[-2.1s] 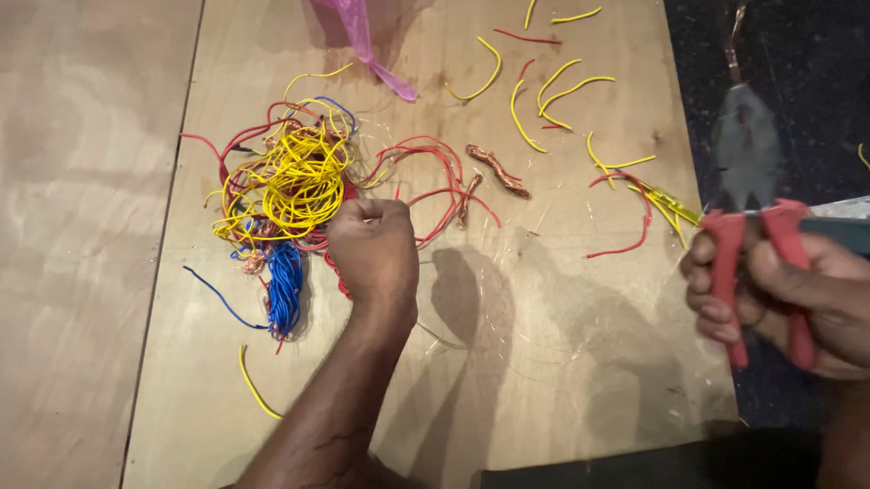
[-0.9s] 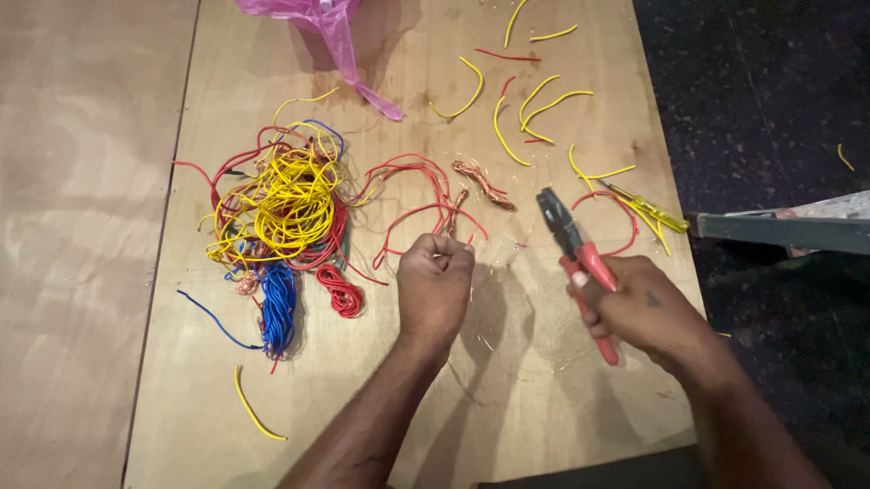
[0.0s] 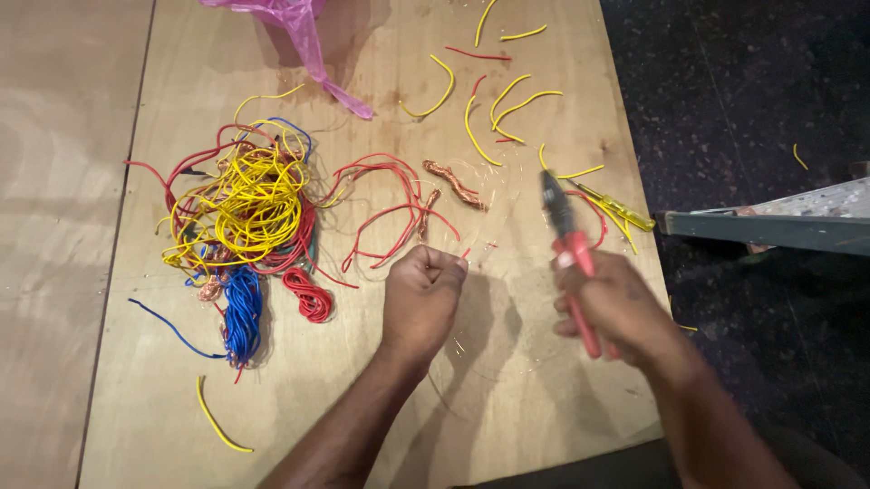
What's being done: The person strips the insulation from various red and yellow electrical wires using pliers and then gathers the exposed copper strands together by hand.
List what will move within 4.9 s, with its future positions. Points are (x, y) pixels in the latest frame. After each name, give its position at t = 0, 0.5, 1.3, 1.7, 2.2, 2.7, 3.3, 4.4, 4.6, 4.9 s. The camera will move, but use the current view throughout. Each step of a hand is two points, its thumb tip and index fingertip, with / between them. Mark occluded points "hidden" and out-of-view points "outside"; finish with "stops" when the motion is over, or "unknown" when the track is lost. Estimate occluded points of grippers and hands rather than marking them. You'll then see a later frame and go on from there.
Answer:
red-handled pliers: (571, 242) (709, 194) (596, 244) (560, 250) (558, 260) (522, 286) (519, 283) (586, 222) (667, 211) (769, 188)
short red wire: (446, 280) (413, 278) (358, 251) (401, 263) (433, 275) (438, 277) (446, 275) (498, 291) (503, 306) (425, 271)
left hand: (461, 262)/(458, 272) (427, 252)/(425, 261) (364, 212)/(363, 221) (417, 225)/(413, 231) (452, 256)/(451, 262) (455, 258)/(452, 265) (465, 257)/(464, 267) (506, 279)/(509, 287) (514, 296)/(514, 306) (443, 252)/(445, 261)
right hand: (556, 274)/(545, 272) (702, 205)/(672, 215) (605, 263)/(580, 281) (550, 266)/(552, 258) (558, 289)/(550, 288) (525, 314)/(510, 312) (513, 308)/(505, 312) (570, 248)/(567, 241) (645, 197)/(639, 222) (762, 182)/(740, 198)

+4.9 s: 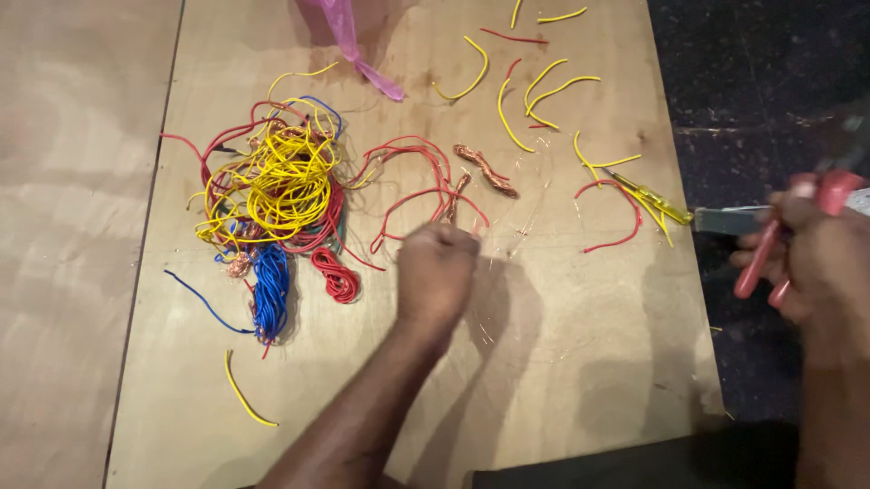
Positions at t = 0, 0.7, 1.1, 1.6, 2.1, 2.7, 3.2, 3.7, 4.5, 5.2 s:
red-handled pliers: (822, 187) (599, 233) (576, 238) (593, 247) (609, 226) (557, 270) (547, 275) (541, 272) (634, 216) (665, 197)
short red wire: (455, 258) (414, 242) (458, 254) (471, 265) (477, 268) (477, 265) (473, 262) (476, 257) (541, 332) (352, 230)
left hand: (475, 239)/(476, 249) (429, 204)/(426, 215) (479, 229)/(476, 241) (491, 247)/(487, 257) (495, 251)/(491, 262) (495, 248)/(491, 256) (491, 243)/(489, 253) (493, 236)/(494, 249) (559, 318)/(550, 327) (364, 185)/(356, 198)
right hand: (815, 180)/(789, 197) (589, 259)/(593, 269) (570, 262)/(582, 269) (592, 284)/(605, 290) (601, 267)/(627, 218) (559, 296)/(548, 299) (550, 302)/(539, 307) (537, 301)/(526, 297) (620, 207)/(607, 244) (666, 210)/(635, 224)

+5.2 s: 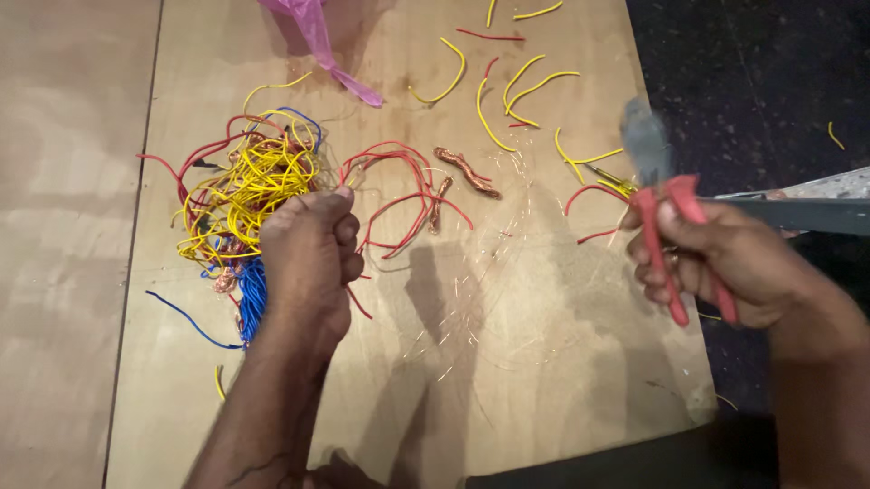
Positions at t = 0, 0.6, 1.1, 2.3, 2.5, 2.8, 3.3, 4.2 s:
red-handled pliers: (662, 190) (579, 234) (574, 235) (539, 264) (537, 263) (540, 262) (563, 234) (607, 232)
short red wire: (340, 238) (390, 247) (432, 264) (447, 267) (448, 268) (453, 267) (473, 276) (314, 240)
left hand: (349, 192)/(342, 205) (412, 215)/(404, 227) (461, 232)/(454, 241) (468, 236)/(462, 243) (470, 238)/(462, 243) (475, 235)/(470, 244) (498, 253)/(497, 269) (325, 196)/(314, 213)
right hand: (663, 204)/(632, 219) (575, 272)/(595, 278) (598, 287)/(592, 266) (537, 301)/(531, 284) (542, 302)/(531, 281) (537, 297)/(536, 293) (556, 279)/(543, 265) (613, 243)/(589, 265)

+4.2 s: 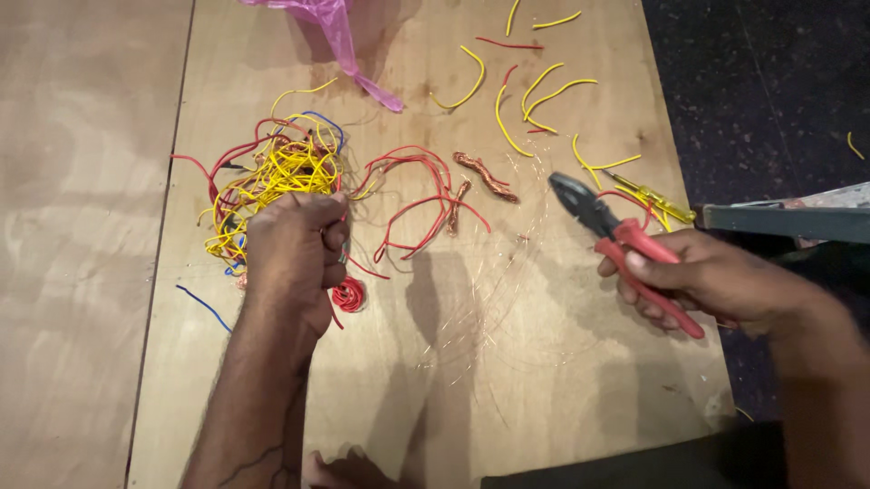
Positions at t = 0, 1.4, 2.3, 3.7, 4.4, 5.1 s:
red-handled pliers: (617, 236) (692, 169) (633, 183) (527, 264) (603, 229) (613, 224)
short red wire: (333, 242) (540, 320) (615, 240) stops
long curved red wire: (430, 198) (430, 198) (421, 196) (440, 214) (461, 233) (481, 228)
left hand: (340, 200)/(330, 216) (544, 321)/(538, 327) (416, 205)/(414, 194) (455, 209)/(467, 219) (473, 206)/(481, 174) (488, 192)/(530, 140)
right hand: (624, 247)/(599, 269) (682, 194)/(665, 191) (629, 209)/(611, 216) (523, 303)/(522, 276) (594, 255)/(581, 259) (603, 254)/(586, 251)

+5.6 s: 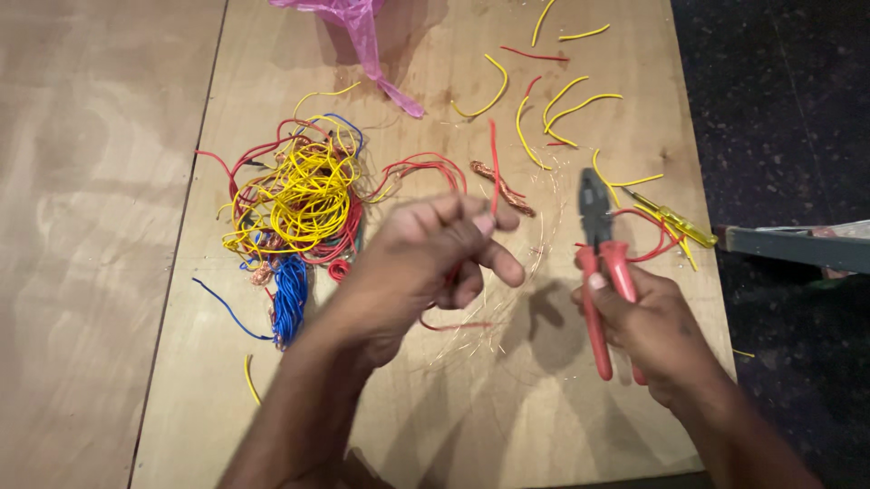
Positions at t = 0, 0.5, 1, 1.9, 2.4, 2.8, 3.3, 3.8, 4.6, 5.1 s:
red-handled pliers: (601, 249) (528, 291) (532, 286) (540, 283) (549, 286) (545, 290) (558, 283) (545, 282) (559, 281) (571, 291)
long curved red wire: (469, 244) (450, 246) (459, 252) (466, 268) (473, 264) (480, 266) (476, 272) (473, 266) (481, 272) (495, 285)
left hand: (482, 220)/(504, 228) (465, 228)/(476, 247) (486, 237)/(479, 249) (495, 250)/(501, 261) (506, 249)/(507, 262) (496, 268)/(497, 264) (545, 292)/(497, 265) (511, 251)/(485, 269) (515, 255)/(517, 267) (552, 269)/(513, 288)
right hand: (596, 274)/(581, 266) (533, 328)/(520, 318) (531, 326)/(520, 301) (542, 318)/(539, 303) (532, 315)/(524, 306) (542, 327)/(522, 323) (558, 323)/(542, 307) (527, 312)/(521, 332) (554, 309)/(555, 298) (553, 329)/(548, 342)

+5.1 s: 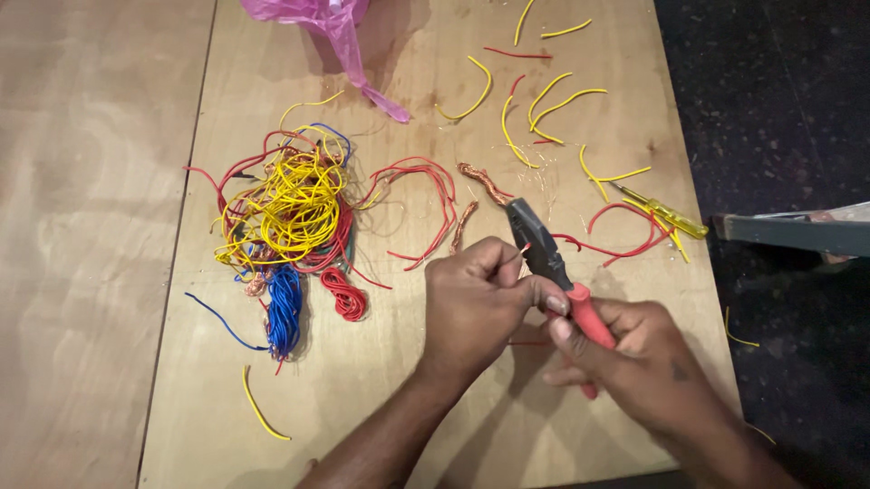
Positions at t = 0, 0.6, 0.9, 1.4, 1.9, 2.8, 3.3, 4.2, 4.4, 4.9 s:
red-handled pliers: (568, 291) (670, 284) (679, 228) (593, 242) (648, 223) (686, 235) (552, 270) (538, 272) (538, 268) (535, 276)
long curved red wire: (489, 288) (486, 298) (477, 282) (482, 261) (513, 297) (526, 250) (478, 209) (487, 227) (486, 225) (480, 234)
left hand: (546, 270)/(507, 290) (560, 265)/(494, 304) (449, 200)/(418, 243) (381, 184)/(396, 236) (415, 192)/(382, 186) (525, 259)/(505, 255) (474, 216)/(460, 215) (479, 238)/(480, 233) (482, 236)/(478, 231) (494, 232)/(485, 232)
right hand: (551, 330)/(548, 342) (651, 276)/(637, 281) (654, 240)/(629, 238) (570, 267)/(556, 260) (585, 252)/(599, 234) (603, 247)/(631, 227) (547, 309)/(539, 298) (531, 304)/(519, 279) (539, 298)/(533, 272) (531, 309)/(515, 294)

